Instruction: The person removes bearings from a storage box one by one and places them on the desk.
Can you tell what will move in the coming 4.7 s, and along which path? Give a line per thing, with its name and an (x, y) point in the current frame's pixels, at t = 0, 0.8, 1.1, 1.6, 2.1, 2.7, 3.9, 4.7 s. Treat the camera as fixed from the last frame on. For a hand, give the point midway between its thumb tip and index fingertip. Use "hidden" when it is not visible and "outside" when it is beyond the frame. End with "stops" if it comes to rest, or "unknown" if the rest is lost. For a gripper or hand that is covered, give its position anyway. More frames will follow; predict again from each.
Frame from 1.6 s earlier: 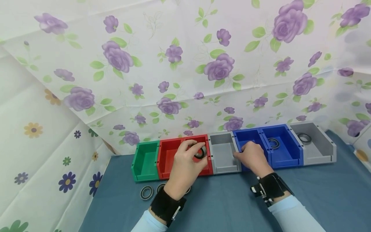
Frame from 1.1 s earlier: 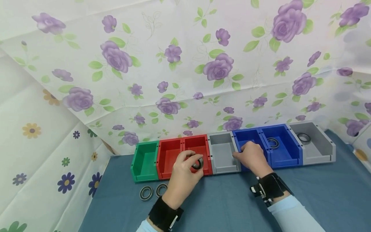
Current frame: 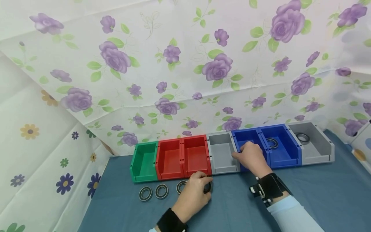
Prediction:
left hand: (209, 185) (209, 186) (210, 186) (210, 179) (197, 156) (182, 148) (183, 156) (183, 156)
right hand: (234, 155) (234, 155) (234, 155) (234, 155) (234, 155) (234, 155) (234, 156) (239, 147)

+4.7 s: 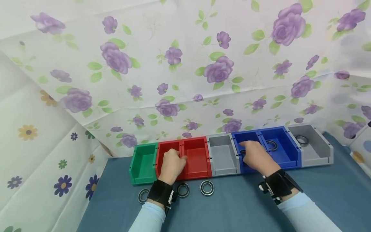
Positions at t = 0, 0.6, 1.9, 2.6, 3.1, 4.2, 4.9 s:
black and silver ball bearing: (244, 153) hidden (247, 155) (245, 147) (233, 164) (228, 186) (227, 185)
right hand: (239, 149) (238, 154) (241, 154) (236, 146) (226, 162) (222, 186) (221, 186)

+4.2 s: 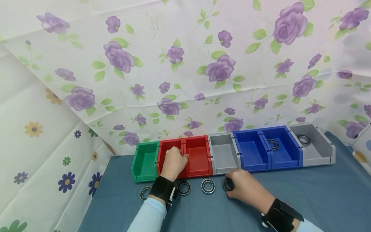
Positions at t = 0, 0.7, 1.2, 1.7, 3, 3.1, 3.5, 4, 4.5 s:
black and silver ball bearing: (272, 144) (272, 144) (272, 144) (272, 144) hidden hidden hidden hidden (276, 151)
right hand: (223, 184) (222, 184) (229, 165) (264, 138) (267, 145) (267, 145) (267, 147) (267, 150) (269, 152)

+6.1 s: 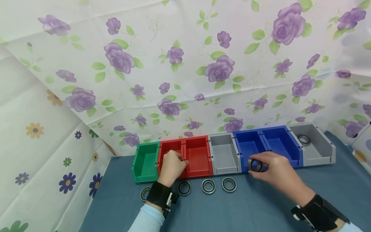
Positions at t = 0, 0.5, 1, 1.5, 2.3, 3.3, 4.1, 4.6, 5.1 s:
black and silver ball bearing: (256, 165) (252, 178) (250, 181) stops
right hand: (247, 164) (243, 177) (241, 181) (241, 181) (257, 150) (294, 135) (295, 138) (296, 139) (298, 141)

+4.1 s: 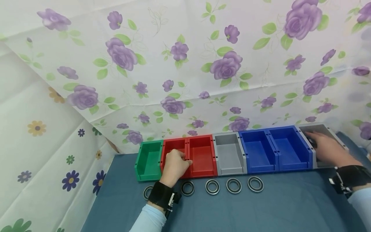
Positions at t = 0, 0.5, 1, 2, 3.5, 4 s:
black and silver ball bearing: (312, 141) hidden hidden hidden (313, 141) (297, 155)
right hand: (304, 139) (305, 140) (308, 142) (309, 149) (301, 139) (285, 154)

